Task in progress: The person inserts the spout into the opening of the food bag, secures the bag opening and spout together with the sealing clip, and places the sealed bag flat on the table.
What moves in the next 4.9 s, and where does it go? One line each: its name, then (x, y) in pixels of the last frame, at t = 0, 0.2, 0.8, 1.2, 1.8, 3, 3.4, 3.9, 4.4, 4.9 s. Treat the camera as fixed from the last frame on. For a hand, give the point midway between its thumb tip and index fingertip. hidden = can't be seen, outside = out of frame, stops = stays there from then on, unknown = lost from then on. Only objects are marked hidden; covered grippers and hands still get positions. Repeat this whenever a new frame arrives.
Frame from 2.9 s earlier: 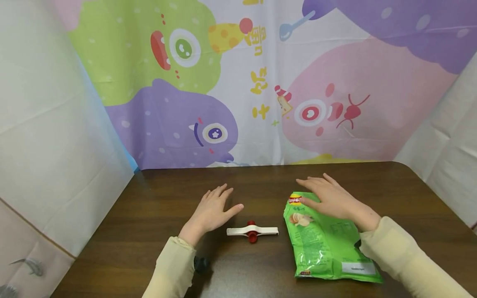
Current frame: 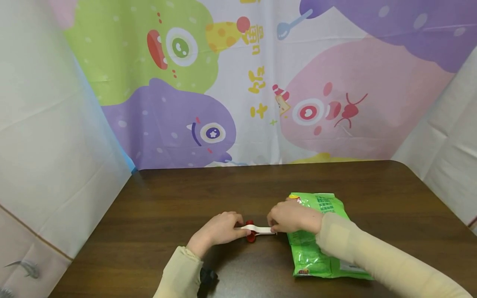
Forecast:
white sealing clip: (252, 228) (252, 227) (256, 229) (256, 224) (256, 217) (258, 210) stops
red plastic spout: (251, 233) (251, 233) (256, 235) (255, 229) (256, 223) (255, 204) stops
left hand: (243, 227) (243, 228) (248, 226) (247, 222) (249, 217) (247, 208) stops
right hand: (269, 226) (269, 227) (271, 228) (270, 225) (270, 217) (272, 206) stops

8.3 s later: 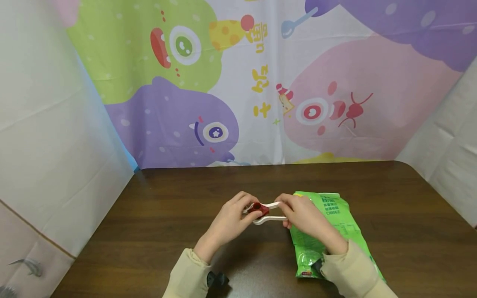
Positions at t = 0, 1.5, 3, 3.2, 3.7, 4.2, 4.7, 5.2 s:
white sealing clip: (262, 215) (258, 234) (254, 245) stops
right hand: (272, 202) (268, 223) (269, 239) (270, 235) (284, 222) (292, 207) (293, 197) (294, 192)

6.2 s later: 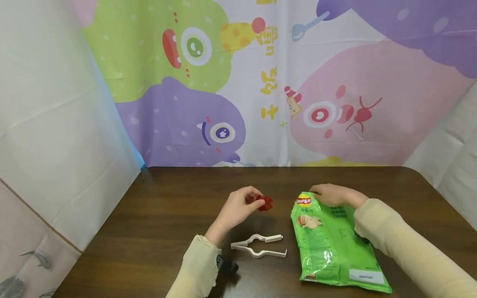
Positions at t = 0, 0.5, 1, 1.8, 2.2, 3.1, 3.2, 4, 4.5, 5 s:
red plastic spout: (264, 203) (269, 201) (278, 201) (281, 197) (282, 197) (288, 197) (289, 196) (290, 199) stops
green chip bag: (335, 239) (334, 236) (332, 233) (331, 231) (330, 231) (330, 231) (330, 231) (332, 229) stops
left hand: (260, 197) (264, 196) (271, 194) (273, 190) (273, 190) (280, 190) (281, 190) (284, 190) (288, 196) (286, 194)
right hand: (304, 190) (305, 188) (305, 182) (303, 179) (303, 178) (299, 179) stops

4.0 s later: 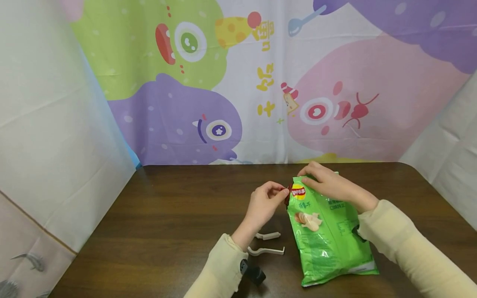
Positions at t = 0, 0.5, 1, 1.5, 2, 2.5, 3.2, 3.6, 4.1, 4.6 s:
left hand: (282, 188) (285, 194) (283, 192) (285, 193) (282, 194) (283, 195) (282, 194) (276, 197) (262, 211) (255, 234)
right hand: (294, 177) (294, 177) (296, 174) (295, 173) (293, 176) (293, 187) (291, 184) stops

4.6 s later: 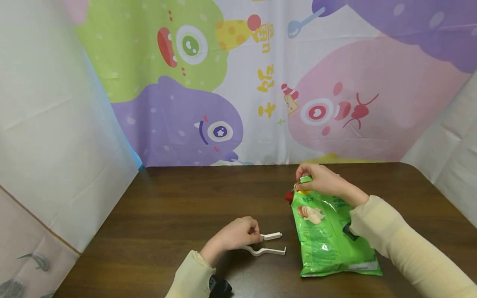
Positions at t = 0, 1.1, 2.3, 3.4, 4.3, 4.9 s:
white sealing clip: (259, 245) (258, 238) (264, 220) (274, 207) (278, 198) (279, 194)
red plastic spout: (289, 197) (289, 197) (288, 190) (279, 192) (275, 192) (273, 193)
green chip bag: (333, 225) (332, 225) (326, 224) (319, 225) (314, 226) (313, 226)
left hand: (256, 234) (250, 242) (258, 223) (269, 212) (271, 202) (268, 198)
right hand: (291, 182) (291, 183) (291, 177) (285, 178) (283, 178) (281, 179)

